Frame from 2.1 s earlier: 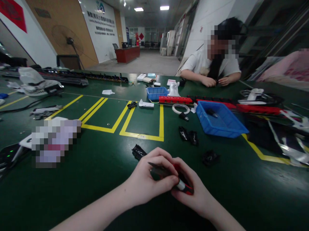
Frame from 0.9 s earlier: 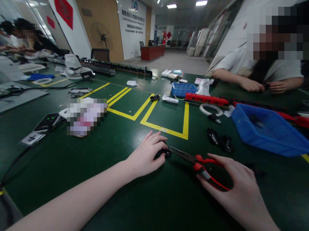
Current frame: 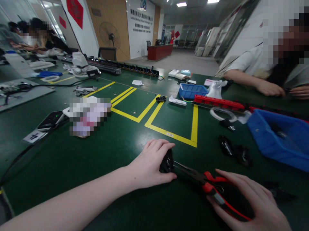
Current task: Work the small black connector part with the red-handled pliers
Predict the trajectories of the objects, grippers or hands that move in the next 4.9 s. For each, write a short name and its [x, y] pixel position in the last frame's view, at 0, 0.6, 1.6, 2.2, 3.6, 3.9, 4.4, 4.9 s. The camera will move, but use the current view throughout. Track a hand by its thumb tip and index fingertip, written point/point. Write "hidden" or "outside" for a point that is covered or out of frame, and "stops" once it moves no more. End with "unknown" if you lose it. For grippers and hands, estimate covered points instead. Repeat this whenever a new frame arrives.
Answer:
red-handled needle-nose pliers: [207, 182] [203, 182] [205, 184] [203, 186] [206, 194] stops
small black connector part: [167, 162] [169, 170] [168, 169] [168, 168] [168, 175] [169, 177] [168, 179] [168, 180]
left hand: [175, 176]/[178, 146] [177, 185]/[185, 156] [175, 182]/[186, 157] [183, 192]/[183, 155] [182, 200]/[188, 159] [185, 203]/[188, 163] [186, 208]/[187, 170] [184, 205]/[188, 169]
right hand: [213, 194]/[217, 172] [212, 195]/[214, 173] [211, 196]/[215, 174] [214, 200]/[216, 178] [218, 205]/[217, 185] [216, 204]/[214, 183] [219, 201]/[216, 181] [223, 201]/[212, 176]

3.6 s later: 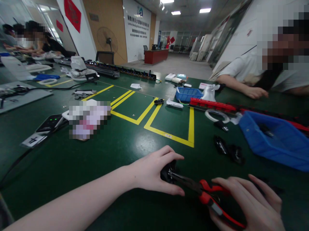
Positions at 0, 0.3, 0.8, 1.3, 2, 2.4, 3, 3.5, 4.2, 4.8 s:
small black connector part: [168, 173] [169, 175] [168, 177] [169, 178] [168, 179] [168, 179] [168, 176] [168, 175] [169, 172] [168, 169]
left hand: [182, 197]/[186, 158] [184, 199]/[186, 162] [186, 204]/[186, 169] [183, 202]/[186, 168] [184, 205]/[184, 165] [184, 203]/[183, 173] [181, 195]/[185, 163] [185, 197]/[186, 168] [183, 195]/[185, 161] [181, 184]/[183, 154]
right hand: [215, 200]/[213, 182] [213, 200]/[210, 180] [215, 197]/[212, 178] [219, 197]/[208, 173] [216, 197]/[207, 179] [218, 199]/[209, 180] [214, 202]/[206, 184] [215, 199]/[209, 181] stops

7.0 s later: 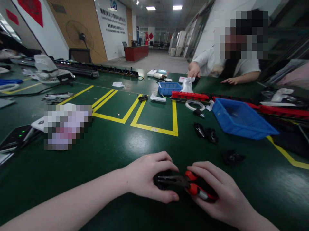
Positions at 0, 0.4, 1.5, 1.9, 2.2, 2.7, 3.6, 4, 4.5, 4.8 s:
left hand: [176, 202]/[180, 174] [175, 192]/[180, 169] [173, 195]/[180, 172] [173, 193]/[179, 169] [174, 193]/[179, 169] [177, 199]/[180, 174] [178, 199]/[180, 174] [179, 201]/[181, 173] [179, 200]/[181, 172] [180, 204]/[179, 171]
right hand: [193, 184]/[187, 169] [195, 175]/[189, 163] [192, 184]/[191, 177] [192, 183]/[191, 180] [192, 184]/[193, 181] [193, 183]/[193, 182] [191, 183]/[191, 181] [191, 182]/[192, 181] [191, 182]/[191, 180] [191, 178]/[190, 176]

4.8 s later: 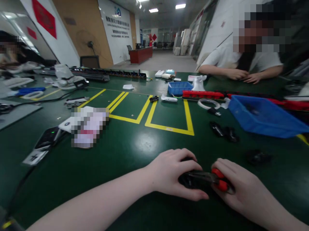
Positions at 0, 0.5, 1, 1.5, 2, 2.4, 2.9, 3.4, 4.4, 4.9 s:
red-handled needle-nose pliers: [216, 180] [215, 176] [218, 176] [218, 176] [219, 177] [219, 176] [219, 178] [218, 176] [219, 174] [220, 172]
small black connector part: [189, 179] [185, 175] hidden hidden hidden hidden hidden [182, 172] [187, 168] [189, 168]
left hand: [207, 203]/[202, 171] [199, 191]/[195, 167] [196, 174]/[195, 174] [193, 170]/[193, 175] [193, 171]/[196, 175] [193, 171]/[198, 176] [195, 177]/[197, 179] [189, 199]/[196, 162] [186, 171]/[189, 168] [185, 170]/[195, 166]
right hand: [213, 179]/[212, 176] [210, 176]/[212, 175] [209, 176]/[214, 176] [211, 177]/[215, 176] [211, 178]/[214, 177] [212, 175]/[211, 167] [210, 183]/[212, 169] [212, 177]/[214, 170] [214, 176]/[215, 170] [215, 173]/[216, 168]

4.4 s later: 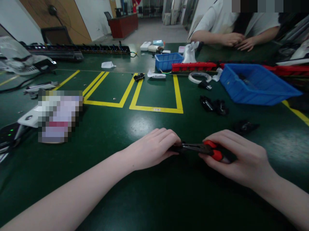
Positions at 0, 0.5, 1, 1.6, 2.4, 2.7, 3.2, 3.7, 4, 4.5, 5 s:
small black connector part: [176, 148] [179, 148] [178, 149] [178, 149] [181, 156] [182, 153] [171, 149] [167, 147] [169, 149] [173, 152] [175, 149]
left hand: [175, 151]/[178, 147] [174, 150]/[184, 145] [177, 151]/[186, 144] [180, 152]/[187, 145] [183, 159]/[190, 152] [178, 153]/[185, 150] [184, 156]/[189, 146] [183, 149]/[183, 150] [183, 149]/[178, 151] [185, 165]/[185, 145] [177, 154]/[181, 147]

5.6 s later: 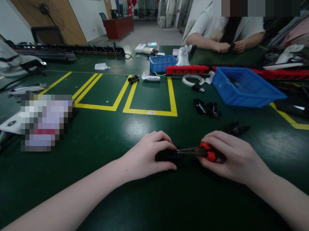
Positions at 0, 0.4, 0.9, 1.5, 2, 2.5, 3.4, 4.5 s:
red-handled needle-nose pliers: [205, 152] [205, 151] [205, 150] [204, 151] [203, 151] [200, 150] [202, 140] [189, 132]
small black connector part: [167, 155] [167, 156] [166, 154] [166, 155] [166, 155] [165, 152] [162, 155] [149, 147]
left hand: [175, 167]/[179, 152] [173, 164]/[174, 155] [172, 162]/[175, 154] [171, 162]/[175, 154] [172, 161]/[175, 153] [170, 157]/[175, 152] [163, 159]/[168, 154] [158, 159]/[163, 147]
right hand: [201, 152]/[203, 146] [200, 151]/[203, 145] [201, 151]/[204, 144] [200, 150]/[202, 144] [199, 151]/[201, 145] [197, 150]/[199, 143] [200, 147]/[202, 127] [193, 144]/[194, 126]

